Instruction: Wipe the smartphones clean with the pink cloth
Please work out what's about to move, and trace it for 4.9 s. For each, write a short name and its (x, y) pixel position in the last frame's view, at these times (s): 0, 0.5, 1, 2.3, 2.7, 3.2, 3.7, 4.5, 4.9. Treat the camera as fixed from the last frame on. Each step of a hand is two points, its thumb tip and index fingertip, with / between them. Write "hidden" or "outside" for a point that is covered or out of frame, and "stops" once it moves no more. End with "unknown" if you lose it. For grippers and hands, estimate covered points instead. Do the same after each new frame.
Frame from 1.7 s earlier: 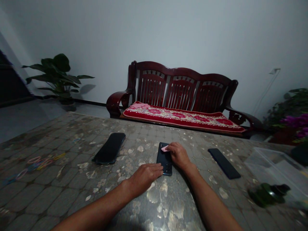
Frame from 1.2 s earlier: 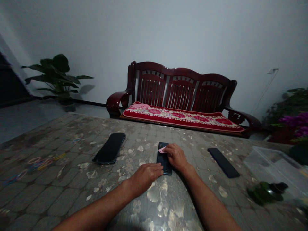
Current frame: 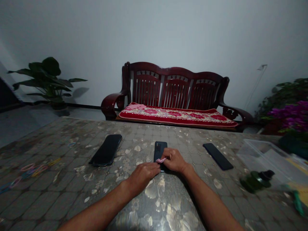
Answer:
pink cloth: (161, 160) (170, 147) (172, 145) (171, 146) (171, 150) (163, 156) (162, 155) (171, 149) (172, 148)
left hand: (158, 172)/(161, 174) (154, 160)/(161, 157) (158, 148)/(169, 149) (153, 164)/(150, 154) (151, 165)/(155, 157) stops
right hand: (162, 159)/(162, 162) (170, 146)/(170, 151) (173, 145)/(171, 148) (173, 145)/(171, 148) (174, 150)/(171, 153) (168, 159)/(164, 158) (167, 158)/(161, 157) (176, 151)/(172, 152) (177, 151)/(172, 152)

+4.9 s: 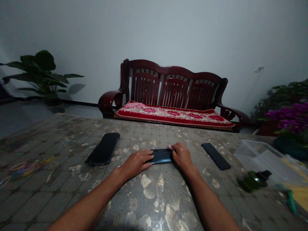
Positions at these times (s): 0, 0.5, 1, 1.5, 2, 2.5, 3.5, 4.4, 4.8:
pink cloth: (171, 148) (161, 150) (163, 153) (167, 155) (164, 155) (164, 157) (173, 154) (169, 146) (164, 152)
right hand: (175, 150)/(171, 151) (166, 150)/(160, 151) (168, 156)/(163, 156) (171, 156)/(169, 158) (169, 158)/(164, 158) (169, 160)/(165, 161) (173, 152)/(174, 157) (174, 150)/(168, 148) (167, 155)/(162, 154)

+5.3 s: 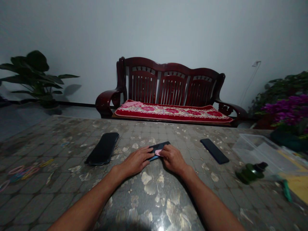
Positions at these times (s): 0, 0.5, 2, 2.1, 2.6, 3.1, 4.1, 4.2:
pink cloth: (158, 153) (159, 153) (167, 151) (167, 151) (165, 151) (164, 148) (161, 151) (165, 148)
right hand: (163, 156)/(159, 156) (165, 155)/(159, 155) (172, 152)/(167, 153) (172, 152)/(167, 153) (170, 151)/(166, 153) (170, 150)/(164, 150) (167, 153)/(161, 153) (171, 150)/(165, 150)

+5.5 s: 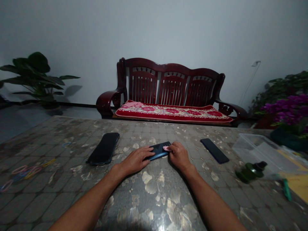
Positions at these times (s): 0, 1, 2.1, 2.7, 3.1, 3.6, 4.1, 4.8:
dark blue smartphone: (158, 151) (156, 151) (162, 158) (161, 157) (157, 156) stops
pink cloth: (166, 148) (160, 148) (165, 157) (168, 151) (165, 151) (165, 150) (155, 155) (155, 155)
left hand: (148, 161)/(155, 155) (151, 165)/(154, 153) (155, 154)/(166, 145) (149, 159)/(157, 147) (149, 162)/(152, 149) (152, 163)/(151, 151) (149, 165)/(152, 153) (150, 165)/(153, 152)
right hand: (171, 150)/(167, 151) (166, 150)/(159, 150) (170, 156)/(166, 158) (173, 151)/(170, 154) (170, 154)/(168, 155) (167, 153)/(165, 154) (159, 158)/(156, 158) (159, 158)/(156, 157)

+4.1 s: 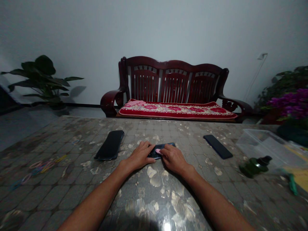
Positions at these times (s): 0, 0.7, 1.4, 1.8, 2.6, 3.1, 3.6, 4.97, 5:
dark blue smartphone: (161, 150) (161, 150) (161, 152) (160, 151) (160, 152) (162, 151) (164, 150) (167, 148) (167, 148)
pink cloth: (158, 151) (158, 151) (163, 146) (160, 149) (162, 146) (171, 142) (177, 143) (178, 139) (178, 139)
left hand: (153, 161)/(156, 149) (154, 161)/(157, 149) (154, 161)/(157, 148) (154, 160)/(157, 148) (154, 161)/(157, 148) (154, 160)/(156, 148) (154, 159)/(156, 151) (156, 155)/(161, 148) (157, 154)/(161, 148)
right hand: (162, 154)/(160, 154) (163, 154)/(159, 153) (168, 148)/(165, 149) (164, 152)/(161, 151) (165, 148)/(164, 149) (174, 145)/(172, 146) (178, 146)/(178, 148) (177, 139)/(176, 145) (176, 138)/(175, 145)

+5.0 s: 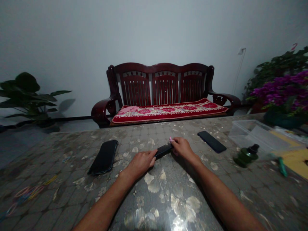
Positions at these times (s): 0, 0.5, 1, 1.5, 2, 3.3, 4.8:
dark blue smartphone: (163, 151) (159, 147) (157, 147) (154, 148) (153, 148) (153, 145) (144, 146)
pink cloth: (172, 140) (171, 138) (168, 138) (163, 140) (160, 140) (171, 150) (149, 149)
left hand: (153, 159)/(157, 152) (152, 153)/(153, 151) (152, 153)/(152, 150) (151, 154)/(154, 150) (151, 154)/(153, 150) (149, 133)/(147, 129) (141, 140)/(150, 137)
right hand: (171, 140)/(170, 147) (172, 136)/(170, 141) (170, 140)/(165, 137) (165, 144)/(161, 140) (164, 145)/(159, 140) (168, 144)/(168, 146) (156, 153)/(147, 151)

